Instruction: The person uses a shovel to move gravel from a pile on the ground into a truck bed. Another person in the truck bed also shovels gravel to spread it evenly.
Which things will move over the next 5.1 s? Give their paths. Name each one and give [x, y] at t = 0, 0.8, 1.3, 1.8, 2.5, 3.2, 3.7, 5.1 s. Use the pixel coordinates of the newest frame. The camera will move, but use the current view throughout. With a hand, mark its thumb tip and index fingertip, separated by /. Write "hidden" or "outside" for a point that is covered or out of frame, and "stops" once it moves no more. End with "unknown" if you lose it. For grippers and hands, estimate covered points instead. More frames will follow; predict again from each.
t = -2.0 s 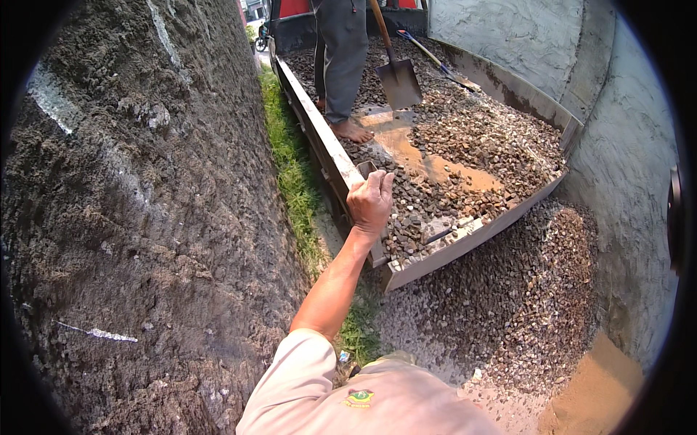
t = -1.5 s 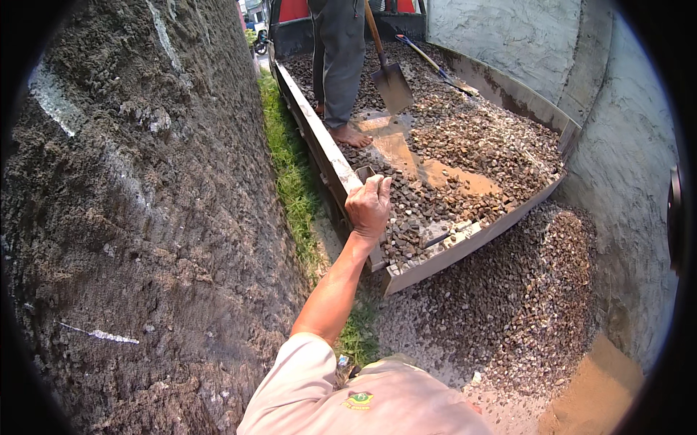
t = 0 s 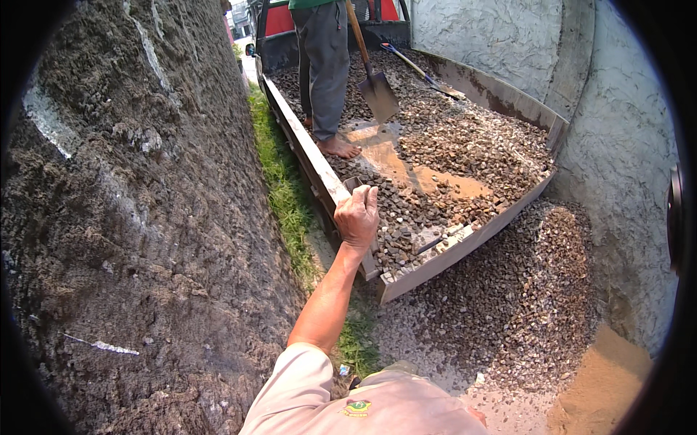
left hand: [375, 190]/[368, 189] [373, 189]/[366, 188] [370, 175]/[363, 174] [363, 174]/[355, 174] [362, 175]/[356, 178] [368, 175]/[361, 176] [367, 175]/[362, 177] [385, 364]/[375, 369]

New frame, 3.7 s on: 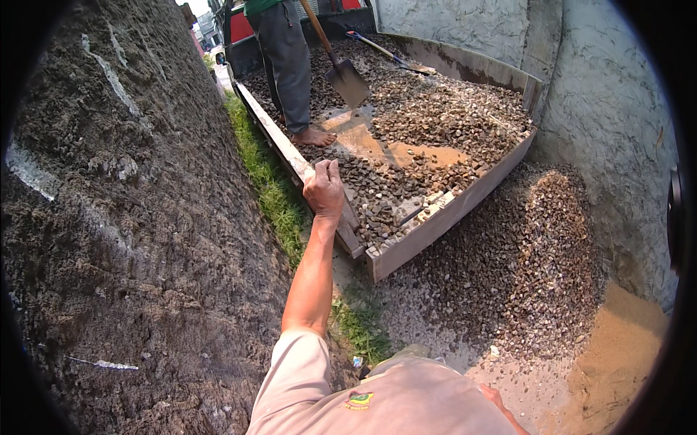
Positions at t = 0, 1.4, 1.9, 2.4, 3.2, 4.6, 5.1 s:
left hand: [335, 162]/[330, 165] [392, 349]/[384, 355] [399, 347]/[400, 347] [395, 351]/[393, 354] [405, 341]/[403, 341] [554, 361]/[555, 354] [578, 415]/[580, 411]
right hand: [479, 398]/[478, 389] [476, 396]/[477, 382] [473, 409]/[475, 397] [473, 407]/[474, 397] [464, 410]/[470, 400] outside outside

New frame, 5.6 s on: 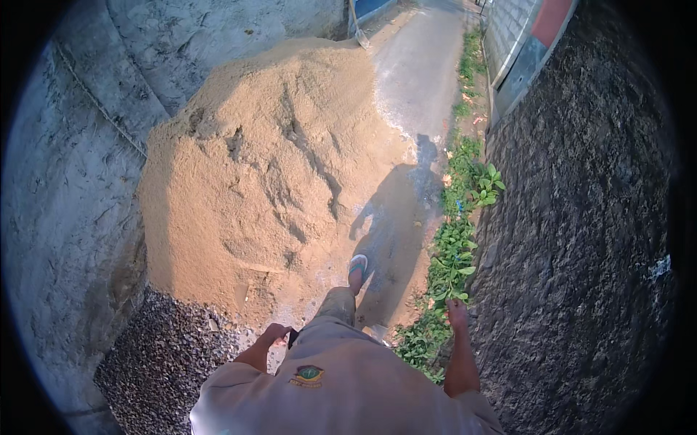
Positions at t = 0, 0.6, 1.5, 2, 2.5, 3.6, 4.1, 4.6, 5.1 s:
shovel with wooden shaft and purple D-handle: [356, 24] [356, 24] [356, 24] [356, 24] [356, 24] [358, 7] [369, 8] [365, 18] [366, 37]
left hand: [291, 328]/[284, 332] [383, 101]/[380, 105] [386, 44]/[384, 46] [383, 53]/[383, 54] [379, 30]/[375, 32] [400, 17]/[401, 21] [424, 43]/[425, 44] [433, 54]/[434, 55] [451, 68]/[450, 67]
right hand: [447, 299]/[449, 298] [456, 216]/[455, 225] [438, 57]/[441, 62] [416, 19]/[417, 22] [375, 3]/[375, 4] outside outside [378, 12]/[375, 10] outside

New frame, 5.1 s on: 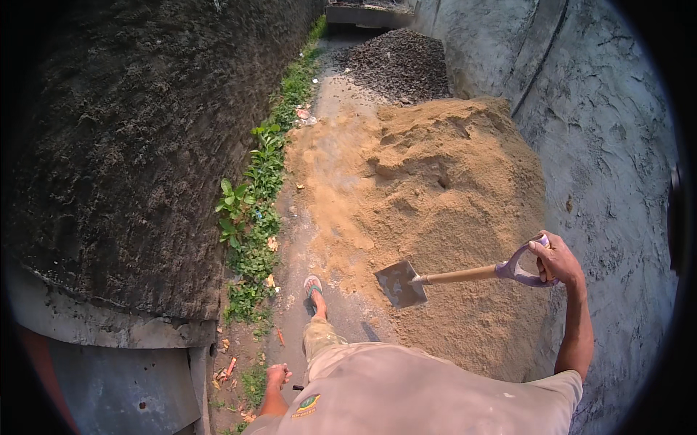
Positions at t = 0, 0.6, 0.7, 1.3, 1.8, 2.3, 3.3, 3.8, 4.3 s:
shovel with wooden shaft and purple D-handle: [463, 275] [376, 162] [381, 154] [360, 94] [364, 75] [366, 58] [344, 68] [334, 83] [368, 70]
left hand: [284, 367]/[287, 371] [239, 188]/[239, 190] [243, 180]/[243, 182] [284, 130]/[283, 129] [304, 65]/[304, 67] [292, 71]/[290, 72] [351, 64]/[348, 68] [346, 83]/[345, 82] [379, 68]/[379, 67]
right hand: [532, 243]/[540, 253] [398, 139]/[400, 145] [405, 126]/[406, 133] [360, 62]/[364, 66] [374, 45]/[376, 49] [380, 39]/[377, 42] [333, 43]/[330, 44] [308, 61]/[305, 61] [335, 63]/[335, 62]

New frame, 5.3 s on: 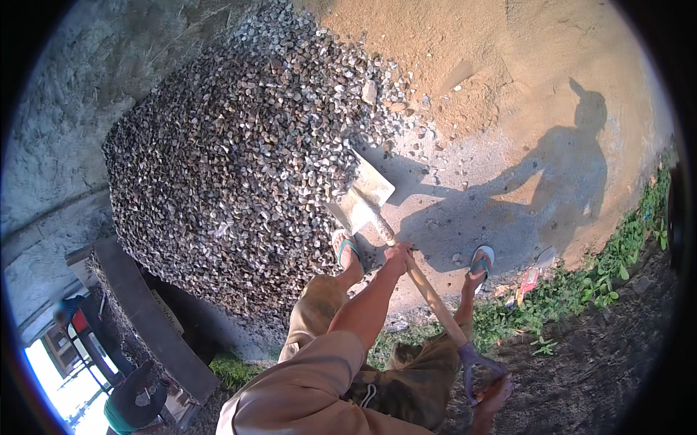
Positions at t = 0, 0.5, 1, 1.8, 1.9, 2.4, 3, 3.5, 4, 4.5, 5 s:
shovel with wooden shaft and purple D-handle: [418, 277] [329, 246] [483, 334] [316, 273] [341, 287] [483, 310] [338, 274] [435, 341] [453, 284] [341, 177] [463, 332]
left hand: [409, 243]/[408, 246] [286, 180]/[280, 188] [478, 308]/[474, 313] [277, 223]/[270, 227] [309, 237]/[305, 243] [478, 277]/[475, 282] [326, 222]/[319, 223] [427, 300]/[426, 303] [452, 252]/[448, 254] [325, 106]/[325, 106] [463, 296]/[462, 298]
right hand: [512, 372]/[497, 383] [495, 318]/[479, 328] [560, 412]/[554, 416] [467, 323]/[457, 335] [491, 339]/[480, 349] [562, 407]/[552, 410] [454, 377]/[439, 384] [497, 427]/[489, 426] [507, 405]/[496, 405] [446, 356]/[443, 351] outside

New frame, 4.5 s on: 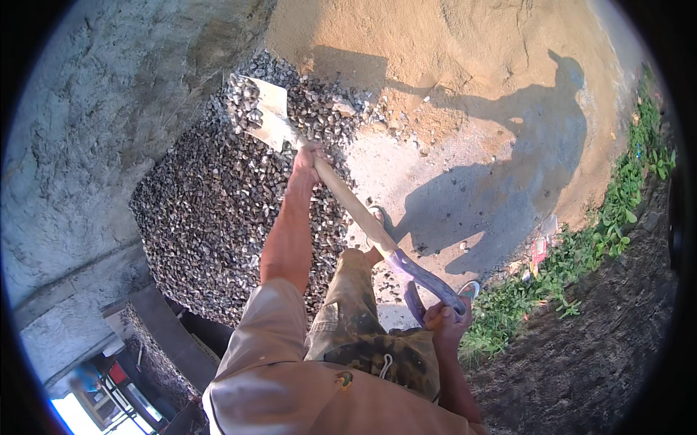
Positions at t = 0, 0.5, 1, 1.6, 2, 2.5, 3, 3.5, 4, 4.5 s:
shovel with wooden shaft and purple D-handle: [340, 191] [477, 300] [424, 295] [276, 237] [366, 351] [385, 381] [277, 368] [258, 367] [224, 338] [222, 324]
left hand: [319, 144]/[318, 144] [470, 270]/[470, 272] [421, 266]/[418, 270] [263, 199]/[255, 204] [354, 326]/[358, 329] [381, 352]/[382, 354] [259, 348]/[262, 349] [249, 354]/[251, 355] [213, 317]/[214, 319] [212, 301]/[212, 301]
right hand: [447, 304]/[447, 304] [545, 393]/[535, 396] [489, 387]/[485, 384] [403, 316]/[391, 329] [519, 365]/[513, 371] [520, 398]/[516, 398] outside [354, 424]/[357, 421] [297, 385]/[299, 386] [288, 366]/[292, 364]

